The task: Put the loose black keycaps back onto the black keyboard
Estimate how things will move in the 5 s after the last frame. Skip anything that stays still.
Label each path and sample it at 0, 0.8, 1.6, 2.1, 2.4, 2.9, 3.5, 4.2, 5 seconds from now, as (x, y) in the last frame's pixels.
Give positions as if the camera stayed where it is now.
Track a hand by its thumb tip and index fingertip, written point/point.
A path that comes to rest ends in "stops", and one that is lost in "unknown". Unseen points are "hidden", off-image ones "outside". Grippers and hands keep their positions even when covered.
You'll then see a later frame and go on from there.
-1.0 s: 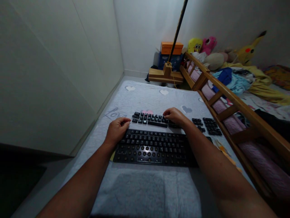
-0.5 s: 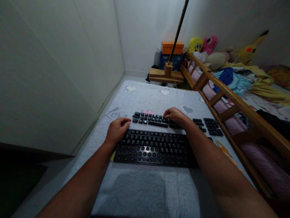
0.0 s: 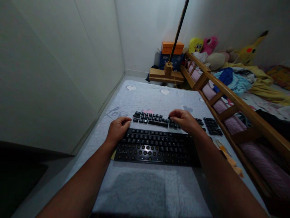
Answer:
black keycap: (169, 118) (157, 147) stops
right hand: (170, 118)/(169, 118) (159, 148)/(157, 150) (159, 147)/(155, 150) (159, 148)/(157, 150) (158, 145)/(156, 148) (159, 145)/(157, 147) (158, 149)/(157, 148) stops

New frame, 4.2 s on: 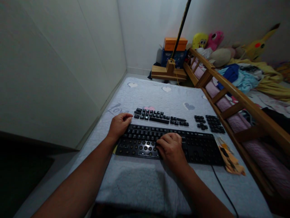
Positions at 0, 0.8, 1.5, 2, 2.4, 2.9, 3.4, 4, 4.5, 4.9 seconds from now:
black keycap: (162, 113) (162, 113) (162, 113) (162, 113) (162, 113) (162, 113) (162, 113) (161, 112) (153, 135) (152, 142)
right hand: (157, 145)/(156, 145) (157, 144)/(156, 146) (159, 140)/(157, 143) (159, 141)/(158, 143) (158, 141)/(157, 143) (167, 132)/(165, 134) (165, 112)/(164, 112) (163, 113)/(162, 113) (158, 136)/(155, 136) (156, 143)/(153, 144)

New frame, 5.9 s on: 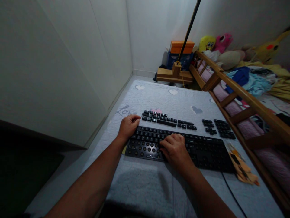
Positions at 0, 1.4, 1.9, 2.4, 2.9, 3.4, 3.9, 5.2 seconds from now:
right hand: (161, 148)/(160, 147) (161, 147)/(159, 147) (160, 147)/(159, 147) (160, 145)/(159, 148) (160, 145)/(159, 149) (174, 132)/(170, 131) (167, 115)/(166, 114) (169, 113)/(167, 113)

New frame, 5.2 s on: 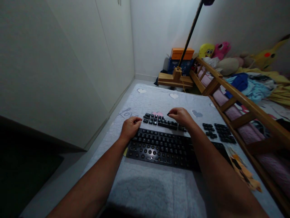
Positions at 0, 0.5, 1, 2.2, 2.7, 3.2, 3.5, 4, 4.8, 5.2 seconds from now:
black keycap: (168, 114) (162, 146) (159, 147) (158, 146) (158, 146) (157, 147) (157, 147) (157, 147) (153, 147) (153, 147)
right hand: (169, 116)/(168, 116) (163, 145)/(161, 147) (159, 147)/(158, 149) (159, 145)/(158, 147) (159, 144)/(157, 147) (158, 147)/(157, 149) (157, 147)/(156, 150) (158, 147)/(157, 149) (169, 121)/(167, 121) (164, 118)/(163, 117)

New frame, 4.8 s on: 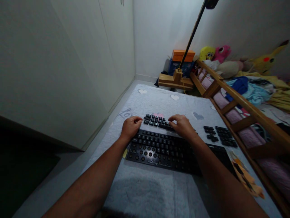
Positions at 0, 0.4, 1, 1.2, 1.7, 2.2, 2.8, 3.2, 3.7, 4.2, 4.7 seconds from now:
black keycap: (164, 119) (164, 119) (168, 117) (161, 138) (155, 148) (154, 148) (154, 149) (154, 149) (153, 148) (153, 149) (149, 149)
right hand: (170, 123)/(168, 122) (165, 119)/(163, 118) (168, 118)/(166, 117) (163, 139)/(160, 137) (155, 151)/(155, 150) (154, 151)/(153, 150) (154, 150)/(153, 152) (153, 152)/(154, 151) (152, 150)/(152, 150) (152, 151)/(152, 154) (161, 148)/(155, 147)

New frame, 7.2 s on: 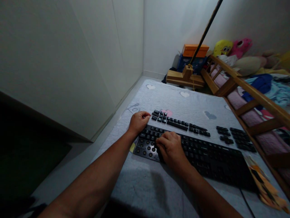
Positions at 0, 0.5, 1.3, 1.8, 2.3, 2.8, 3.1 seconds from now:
right hand: (158, 143)/(156, 145) (156, 146)/(155, 145) (155, 145)/(155, 148) (168, 135)/(164, 134) (168, 114)/(167, 114) (165, 115)/(164, 115) (168, 113)/(166, 113)

